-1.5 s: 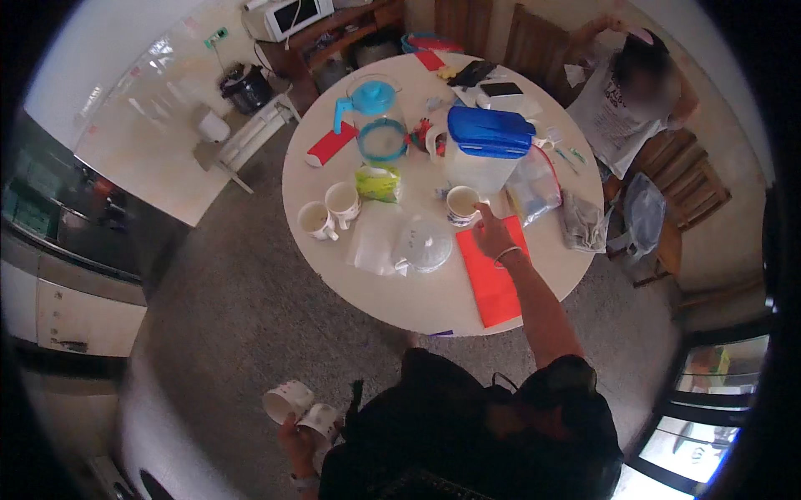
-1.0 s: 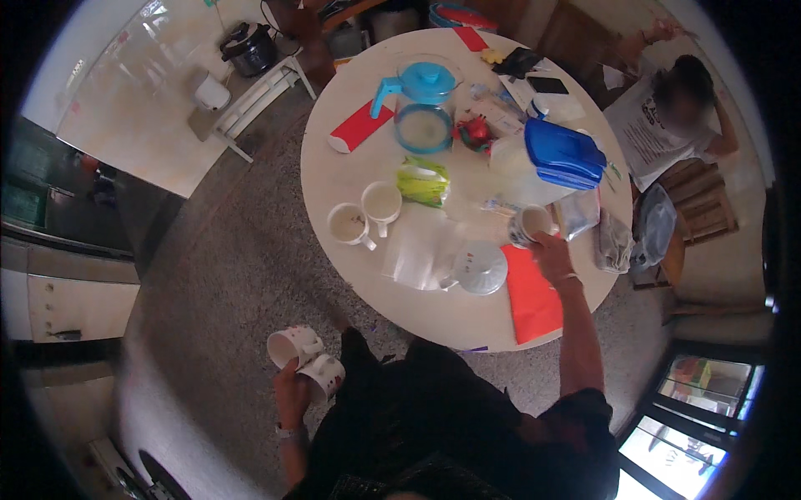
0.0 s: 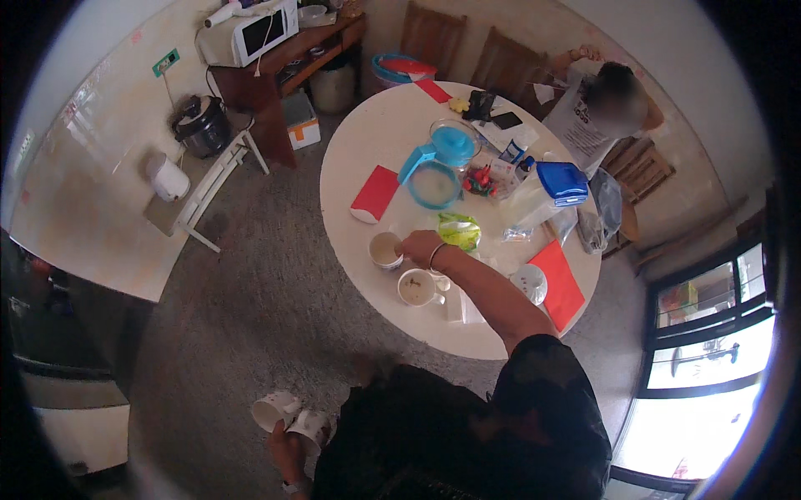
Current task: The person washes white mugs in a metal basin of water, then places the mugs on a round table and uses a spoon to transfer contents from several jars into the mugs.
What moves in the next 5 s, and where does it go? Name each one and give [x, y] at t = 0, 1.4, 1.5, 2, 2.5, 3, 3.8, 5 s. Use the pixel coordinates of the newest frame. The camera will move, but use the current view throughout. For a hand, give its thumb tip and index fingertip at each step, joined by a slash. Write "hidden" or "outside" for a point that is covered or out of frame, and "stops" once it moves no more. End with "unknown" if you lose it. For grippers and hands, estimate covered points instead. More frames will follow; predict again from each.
white mug with red flowers: [309, 429] [340, 439] [345, 446] [347, 488] outside outside outside hidden
white mug with red flowers: [275, 410] [301, 425] [309, 438] [313, 493] outside outside outside hidden
white mug with blue pattern: [386, 250] [396, 250] [399, 247] [287, 341] [208, 405] [165, 440] hidden outside
left hand: [289, 433]/[289, 417] [326, 441]/[319, 428] [334, 452]/[327, 441] [336, 491]/[325, 489] outside outside outside unknown
right hand: [407, 257]/[402, 256] [411, 275]/[411, 265] [409, 276]/[412, 258] [282, 354]/[277, 338] [231, 413]/[226, 400] [178, 442]/[173, 433] [150, 482]/[147, 475] outside

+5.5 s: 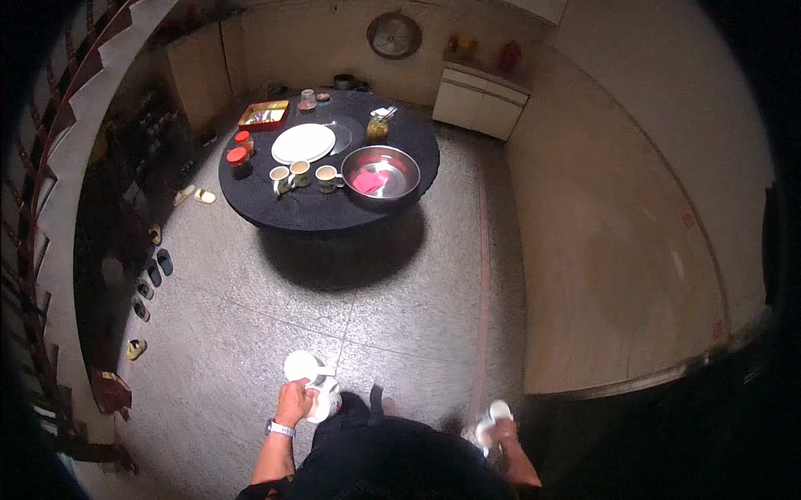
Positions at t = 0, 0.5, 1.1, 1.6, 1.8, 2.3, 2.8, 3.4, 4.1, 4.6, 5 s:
white mug with red flowers: [322, 401] [365, 257] [406, 163] [424, 159] [423, 164] [418, 170] [417, 163] [425, 163] [376, 185] stops
white mug with red flowers: [303, 369] [351, 227] [393, 147] [404, 151] [402, 158] [396, 165] [399, 145] stops
white mug with blue pattern: [498, 412] [483, 248] [437, 153] [400, 141] [396, 141] [396, 137] [397, 130] stops
white mug with red flowers: [482, 434] [479, 278] [445, 172] [418, 151] [414, 150] [412, 146] [412, 135] stops
white patterned mug: hidden [504, 269] [460, 157] [421, 135] [415, 134] [414, 131] stops
pink dishcloth: [368, 181] [368, 181] [368, 181] [368, 181] [368, 181] [368, 181] [368, 181] [361, 208] [378, 198] [382, 194] [385, 191]
left hand: [314, 391]/[311, 385] [355, 246]/[357, 242] [399, 157]/[401, 152] [415, 158]/[413, 156] [413, 164]/[410, 162] [409, 171]/[404, 170] [392, 158]/[382, 154] [374, 205]/[368, 206] [368, 194]/[375, 193] [389, 200]/[385, 198] [391, 190]/[388, 191]
right hand: [485, 431]/[494, 426] [482, 268]/[487, 266] [445, 164]/[444, 163] [412, 143]/[413, 145] [408, 143]/[408, 144] [408, 139]/[406, 139] [421, 153]/[417, 155] [436, 157]/[441, 159] [383, 191]/[386, 190] [388, 189]/[388, 189] [387, 184]/[388, 185]

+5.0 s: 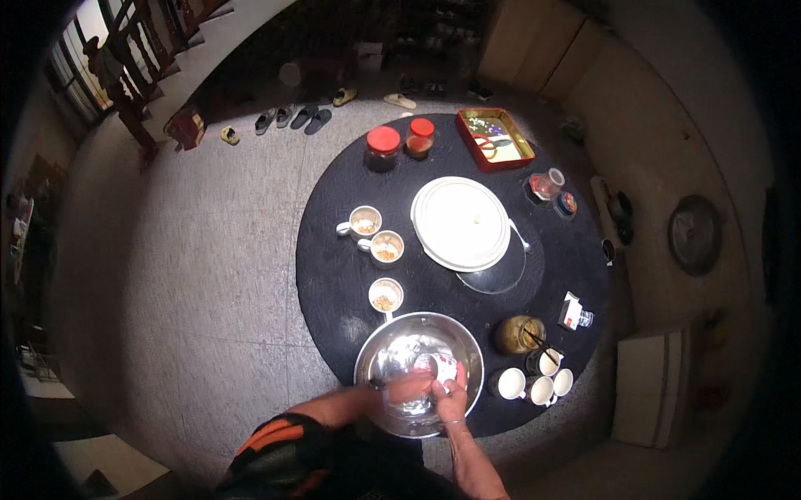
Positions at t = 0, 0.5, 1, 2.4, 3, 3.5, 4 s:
pink dishcloth: [422, 385] [430, 388] [434, 380] hidden hidden [420, 380] [420, 351]
left hand: [432, 390]/[434, 384] [432, 388]/[432, 383] [450, 387]/[451, 373] [449, 386]/[446, 386] [434, 403]/[440, 398] [428, 399]/[433, 381] [454, 373]/[452, 364]
right hand: [433, 386]/[436, 384] [433, 383]/[436, 387] [459, 366]/[450, 363] [461, 370]/[450, 362] [461, 372]/[450, 371] [460, 360]/[448, 365] [457, 369]/[448, 361]

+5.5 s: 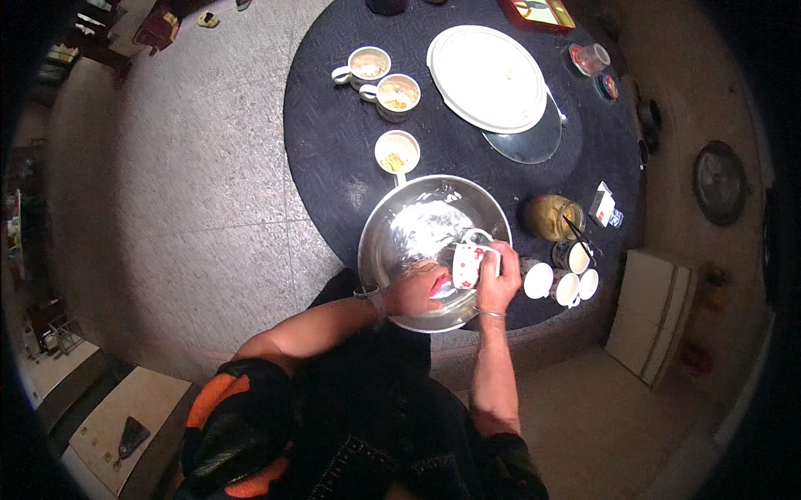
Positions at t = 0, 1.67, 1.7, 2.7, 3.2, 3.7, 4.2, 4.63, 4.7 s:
white mug with red flowers: [471, 265] [418, 292] [409, 285] [335, 94] stops
white mug with red flowers: [534, 279] [534, 279] [534, 279] [534, 279] [522, 279] [529, 282] [458, 256] [444, 261] [449, 257]
pink dishcloth: [438, 284] [433, 255] [433, 255] [433, 255] [433, 255] [418, 261] [425, 257] [438, 283] [436, 285]
left hand: [441, 303]/[449, 274] [390, 295]/[386, 279] [385, 293]/[379, 280] [321, 102]/[320, 122] [319, 129]/[313, 127] [413, 261]/[424, 244] [428, 252]/[434, 247] [435, 291]/[445, 278] [431, 288]/[441, 277]
right hand: [491, 255]/[495, 247] [452, 237]/[424, 241] [451, 234]/[420, 237] [498, 310]/[496, 305] [527, 301]/[534, 295] [523, 306]/[517, 302] [440, 275]/[447, 272] [452, 277]/[450, 284] [452, 280]/[451, 288]

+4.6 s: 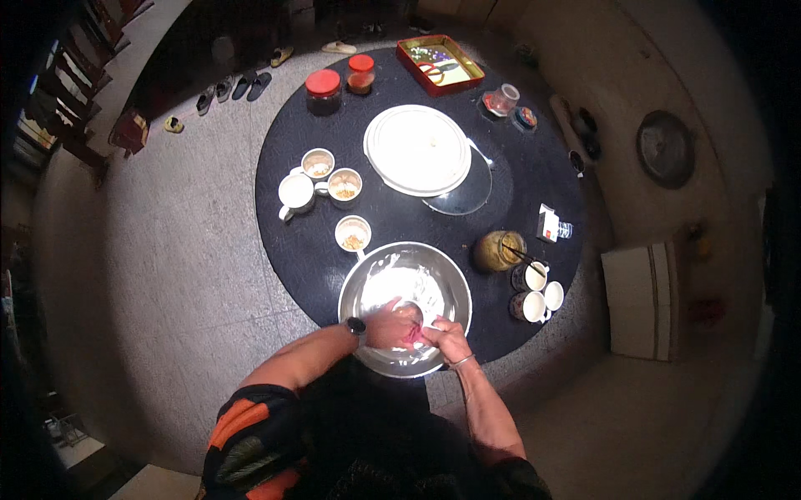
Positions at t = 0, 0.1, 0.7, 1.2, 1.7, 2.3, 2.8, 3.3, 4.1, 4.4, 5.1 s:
white mug with red flowers: [414, 315] [419, 311] [417, 301] [412, 304] [424, 308] [429, 322] [423, 332] [440, 288] [427, 327] [432, 333] [426, 329]
pink dishcloth: [413, 334] [411, 335] hidden hidden [422, 340] [415, 312] [435, 318] [403, 328] [377, 310] stops
left hand: [413, 343]/[420, 330] [409, 340]/[417, 329] [423, 322]/[427, 314] [424, 328]/[425, 319] [423, 338]/[429, 329] [424, 318]/[425, 309] [432, 321]/[433, 317] [404, 340]/[404, 325] [415, 334]/[419, 332] [411, 321]/[433, 330] [401, 316]/[428, 322]
right hand: [426, 327]/[426, 333] [427, 330]/[428, 337] [430, 318]/[432, 328] [430, 316]/[429, 329] [430, 327]/[435, 334] [427, 342]/[430, 335] [425, 343]/[429, 346] [435, 310]/[444, 312] [448, 335]/[448, 324] [451, 346]/[453, 328] [519, 333]/[529, 323]

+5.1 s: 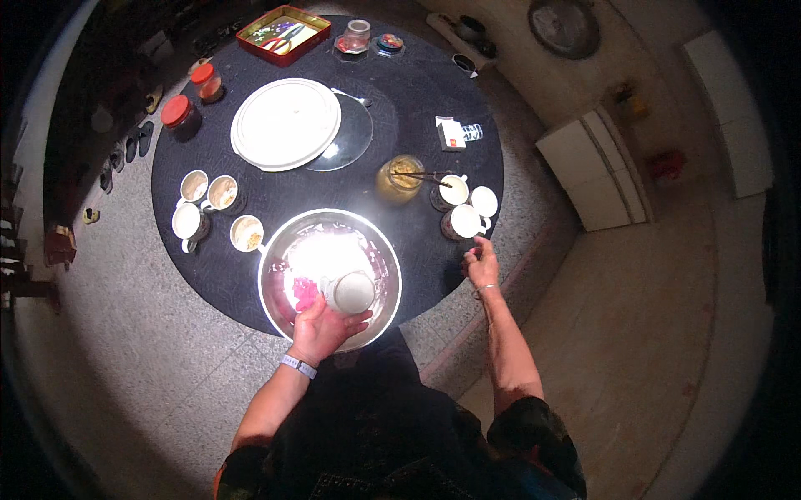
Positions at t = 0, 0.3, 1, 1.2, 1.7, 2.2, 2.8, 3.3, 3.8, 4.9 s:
white mug with red flowers: [349, 294] [359, 294] [212, 281] [210, 259] [217, 242] [218, 231] stops
white mug with red flowers: [461, 222] [461, 222] [460, 234] [454, 241] [356, 281] [347, 254] [333, 266] [329, 265] [330, 266] [362, 277]
pink dishcloth: [304, 292] [304, 292] [304, 292] [304, 292] [304, 292] [304, 292] [321, 280] [333, 267] [340, 269] [359, 292]
left hand: [318, 292]/[353, 284] [326, 293]/[358, 287] [221, 294]/[218, 295] [223, 271]/[218, 273] [237, 251]/[228, 254] [270, 269]/[258, 254] [326, 289]/[322, 272] [349, 285]/[347, 278] [367, 284]/[359, 271] [365, 304]/[365, 288]
right hand: [465, 253]/[472, 239] [479, 243]/[486, 227] [474, 245]/[469, 246] [472, 259]/[466, 259] [385, 298]/[385, 290] [356, 280]/[363, 272] [344, 294]/[345, 291] [356, 269]/[365, 280] [358, 266]/[367, 274] [373, 252]/[361, 256]

